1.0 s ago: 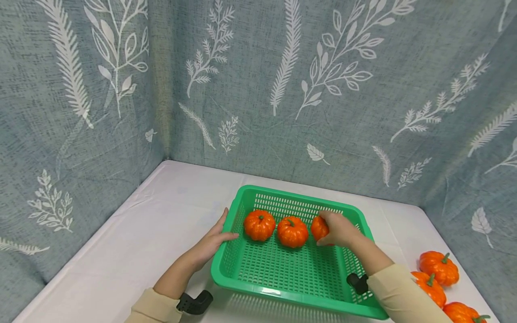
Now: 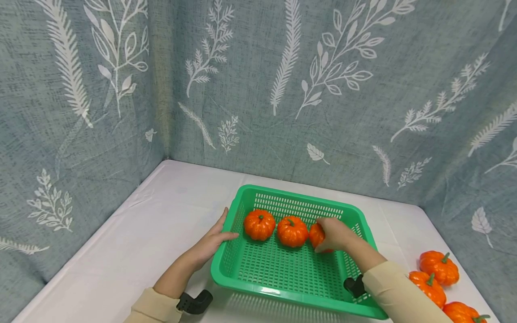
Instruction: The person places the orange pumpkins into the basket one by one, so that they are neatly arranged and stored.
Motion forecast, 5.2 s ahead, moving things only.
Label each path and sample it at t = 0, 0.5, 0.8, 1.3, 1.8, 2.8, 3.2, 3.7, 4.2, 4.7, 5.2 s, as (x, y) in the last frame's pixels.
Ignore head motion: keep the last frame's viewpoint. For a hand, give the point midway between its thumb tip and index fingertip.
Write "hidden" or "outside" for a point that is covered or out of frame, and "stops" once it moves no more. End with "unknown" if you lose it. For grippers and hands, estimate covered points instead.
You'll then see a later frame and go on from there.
small orange pumpkin: (426, 290) (426, 290) (426, 290) (426, 290) (426, 290) (426, 290) (426, 290) (426, 290) (426, 290) (424, 290) (423, 277)
right hand: (304, 235) (304, 236) (305, 238) (306, 236) (310, 228) (372, 221) (391, 235) (405, 262) (406, 282) (404, 282) (406, 268)

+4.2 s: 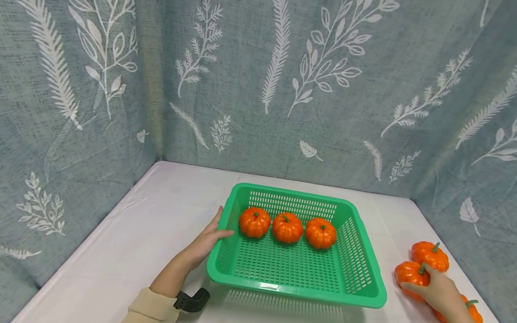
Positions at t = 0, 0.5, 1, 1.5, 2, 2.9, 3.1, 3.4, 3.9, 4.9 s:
small orange pumpkin: (414, 280) (414, 279) (412, 266) (406, 249) (376, 224) (334, 211) (313, 216) (293, 220) (275, 227) (245, 235)
right hand: (398, 273) (397, 273) (398, 260) (393, 241) (360, 218) (321, 208) (301, 211) (284, 214) (264, 221) (238, 230)

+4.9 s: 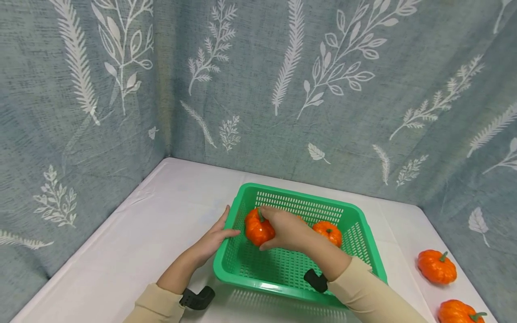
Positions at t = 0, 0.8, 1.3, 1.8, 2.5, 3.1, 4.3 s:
small orange pumpkin: (261, 230) (254, 242) (250, 251) (250, 253) (250, 253) stops
right hand: (249, 227) (242, 239) (238, 246) (238, 249) (239, 247) (241, 247) (302, 199)

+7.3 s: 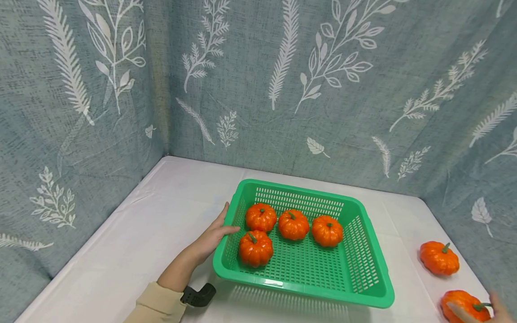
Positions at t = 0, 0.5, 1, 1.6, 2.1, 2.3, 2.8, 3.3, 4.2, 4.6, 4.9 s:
small orange pumpkin: (464, 309) (463, 301) (462, 296) (429, 249) (385, 226) (377, 220) (349, 209) (318, 215) (291, 244) (288, 248) (288, 249)

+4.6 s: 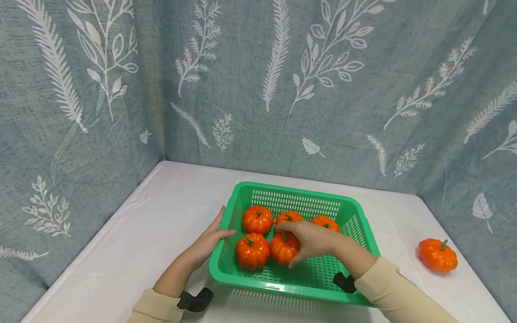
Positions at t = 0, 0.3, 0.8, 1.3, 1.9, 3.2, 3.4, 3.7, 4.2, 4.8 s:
right hand: (271, 246) (271, 247) (270, 249) (270, 250) (271, 252) (276, 243) (293, 223) (322, 204) (351, 201) (387, 212)

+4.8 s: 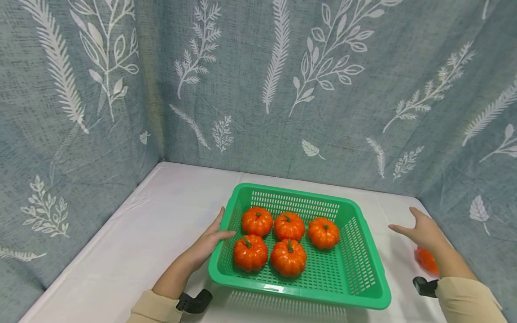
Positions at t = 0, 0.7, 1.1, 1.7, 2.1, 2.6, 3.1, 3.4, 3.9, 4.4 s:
small orange pumpkin: (433, 259) (433, 259) (433, 259) (432, 256) (432, 255) (426, 245) (410, 224) (397, 216) (384, 209) (362, 208)
right hand: (386, 215) (407, 239) (414, 247) unknown

